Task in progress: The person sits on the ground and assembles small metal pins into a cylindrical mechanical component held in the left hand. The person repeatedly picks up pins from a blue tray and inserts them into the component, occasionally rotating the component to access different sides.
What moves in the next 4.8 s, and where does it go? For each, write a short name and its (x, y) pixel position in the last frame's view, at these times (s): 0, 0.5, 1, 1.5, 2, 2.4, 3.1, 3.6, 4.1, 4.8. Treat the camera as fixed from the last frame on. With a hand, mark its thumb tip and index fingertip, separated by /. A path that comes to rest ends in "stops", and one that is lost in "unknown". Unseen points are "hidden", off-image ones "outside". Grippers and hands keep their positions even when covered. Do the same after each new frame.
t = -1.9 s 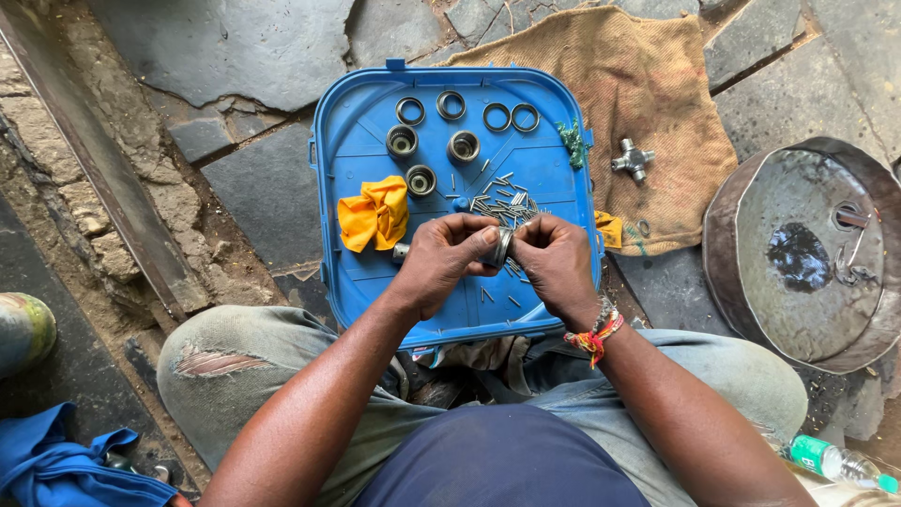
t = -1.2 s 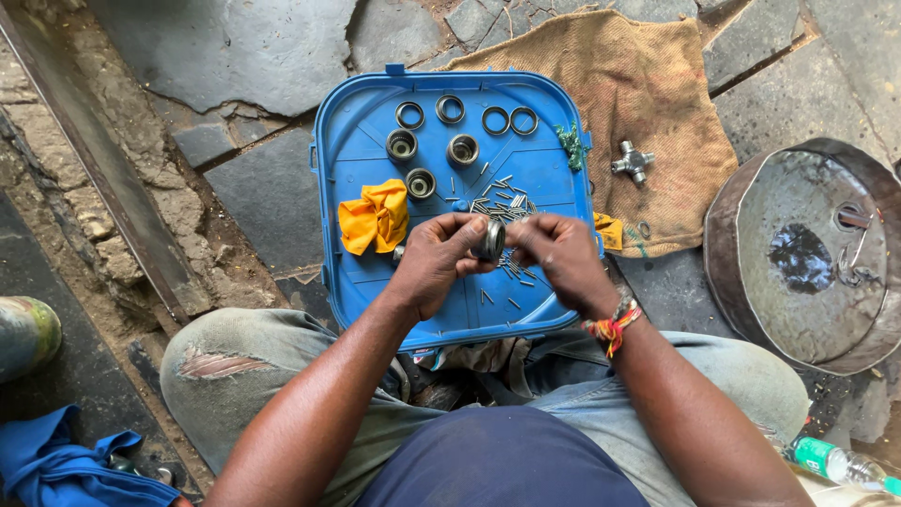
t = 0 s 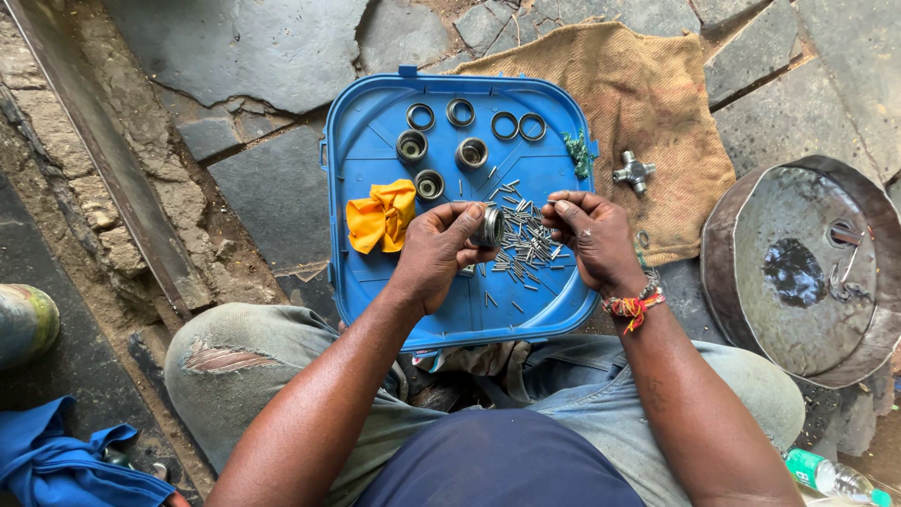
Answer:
cylindrical metal bearing cup: (489, 228) (492, 234) (498, 246) (490, 225) (485, 223) (485, 223) (485, 229) (494, 238) (499, 249) (482, 232)
left hand: (476, 208)/(487, 212) (479, 213)/(491, 221) (494, 228)/(500, 230) (471, 201)/(490, 218) (465, 196)/(486, 219) (467, 196)/(487, 217) (468, 201)/(485, 226) (477, 210)/(493, 235) (491, 223)/(501, 244) (462, 200)/(481, 229)
right hand: (560, 202)/(553, 199) (518, 228)/(521, 228) (508, 239)/(518, 242) (588, 191)/(614, 155) (567, 211)/(586, 175) (564, 230)/(567, 194) (579, 218)/(583, 203) (528, 239)/(524, 230) (517, 244)/(524, 244) (527, 250)/(513, 225)

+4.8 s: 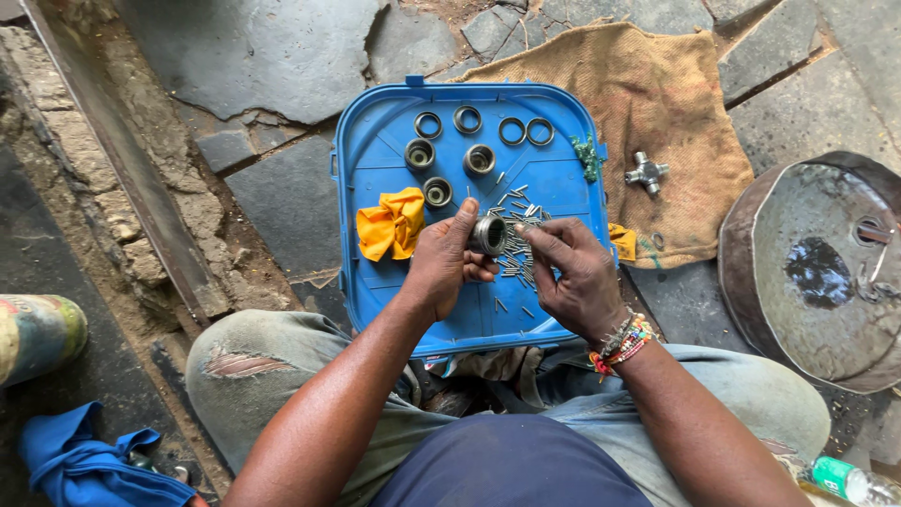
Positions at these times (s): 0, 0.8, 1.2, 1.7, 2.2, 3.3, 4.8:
right hand: (533, 253)/(519, 227) (550, 277)/(529, 254) (576, 227)/(592, 176) (579, 220)/(594, 180) (519, 240)/(527, 183) (516, 243)/(515, 248) (519, 263)/(502, 239)

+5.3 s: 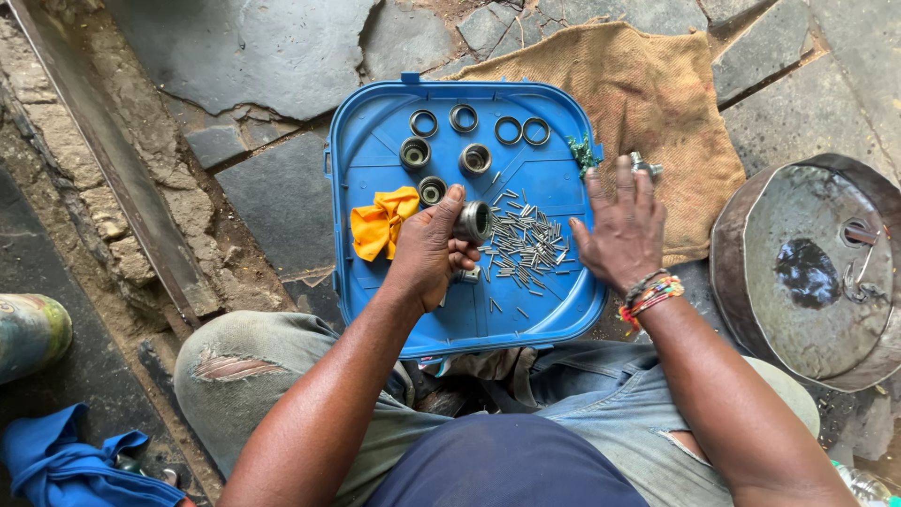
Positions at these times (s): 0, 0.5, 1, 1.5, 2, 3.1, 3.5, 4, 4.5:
cylindrical metal bearing cup: (472, 221) (475, 220) (476, 223) (475, 224) (485, 233) (501, 231) (479, 218) stops
left hand: (456, 191)/(471, 219) (456, 191)/(474, 218) (456, 192)/(475, 219) (456, 193)/(474, 221) (468, 201)/(483, 231) (490, 218)/(503, 215) (462, 195)/(483, 212) stops
right hand: (572, 222)/(593, 169) (575, 215)/(591, 176) (523, 239)/(529, 192) (550, 208)/(543, 191) (518, 230)/(516, 224) (523, 225)/(515, 222) (567, 207)/(593, 161) (572, 207)/(592, 166) (528, 239)/(534, 193)

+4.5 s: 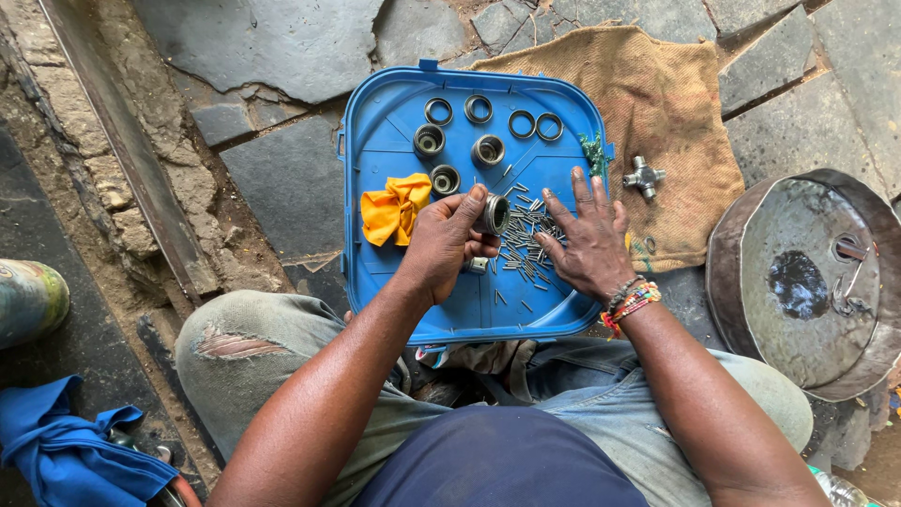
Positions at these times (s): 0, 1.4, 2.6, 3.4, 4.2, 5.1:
cylindrical metal bearing cup: (493, 214) (496, 221) (501, 233) (485, 210) (486, 210) (489, 218)
left hand: (478, 188)/(496, 209) (484, 196)/(499, 219) (494, 211)/(505, 227) (469, 186)/(487, 208) (470, 184)/(489, 207) (474, 193)/(489, 215)
right hand: (537, 240)/(545, 194) (530, 219)/(527, 212) (522, 231)/(520, 233) (563, 212)/(603, 166) (536, 222)/(558, 173) (538, 213)/(533, 212)

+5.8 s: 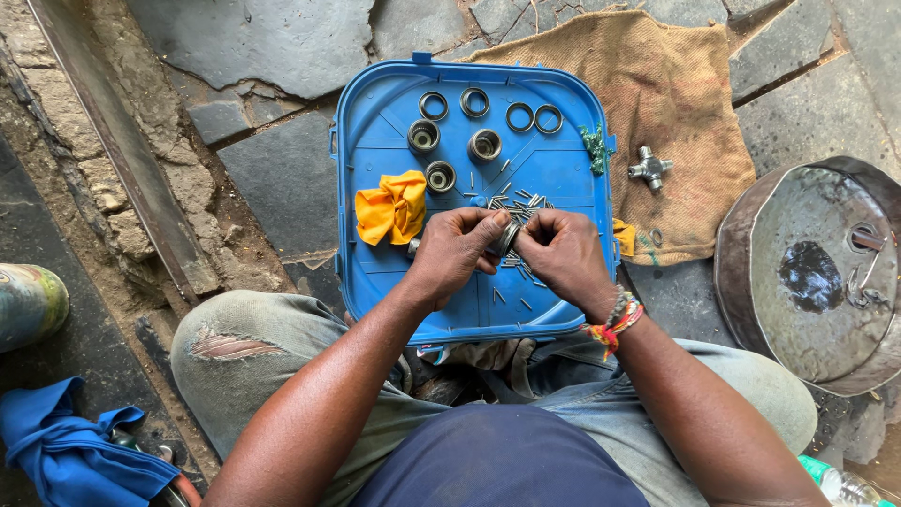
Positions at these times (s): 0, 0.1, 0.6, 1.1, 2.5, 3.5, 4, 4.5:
cylindrical metal bearing cup: (503, 237) (504, 237) (493, 220) (490, 213) (493, 208) (462, 206) (468, 207) (479, 206)
left hand: (504, 217)/(510, 227) (504, 217)/(510, 227) (479, 191)/(493, 217) (478, 185)/(489, 212) (489, 207)/(490, 183) (434, 164)/(459, 200) (457, 183)/(473, 183) (465, 191)/(481, 185)
right hand: (512, 231)/(527, 249) (512, 232)/(527, 248) (526, 225)/(516, 218) (520, 245)/(501, 215) (521, 252)/(508, 226) (509, 236)/(530, 179) (494, 215)/(509, 165) (555, 177)/(556, 174)

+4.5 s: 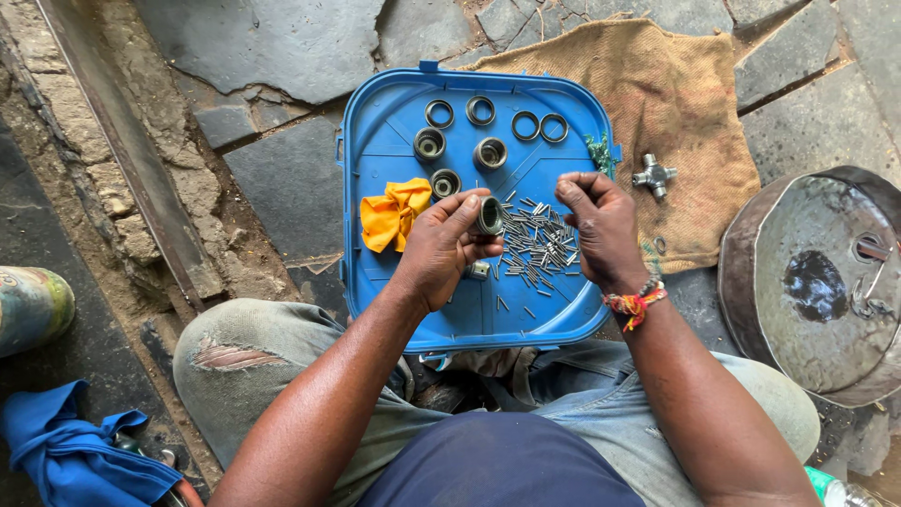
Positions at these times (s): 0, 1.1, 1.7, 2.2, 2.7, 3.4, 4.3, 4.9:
cylindrical metal bearing cup: (487, 215) (505, 243) (478, 209) (482, 210) (487, 216) (497, 236) (491, 222) (483, 226)
left hand: (473, 201)/(489, 194) (505, 232)/(511, 227) (468, 192)/(476, 188) (472, 193)/(483, 190) (478, 198)/(491, 197) (494, 212)/(507, 218) (479, 194)/(497, 208) (475, 197)/(491, 218)
right hand: (563, 186)/(564, 183) (512, 235)/(520, 243) (568, 199)/(575, 173) (499, 238)/(512, 195) (558, 197)/(553, 193) (515, 243)/(520, 252) (523, 242)/(513, 216) (512, 267)/(499, 235)

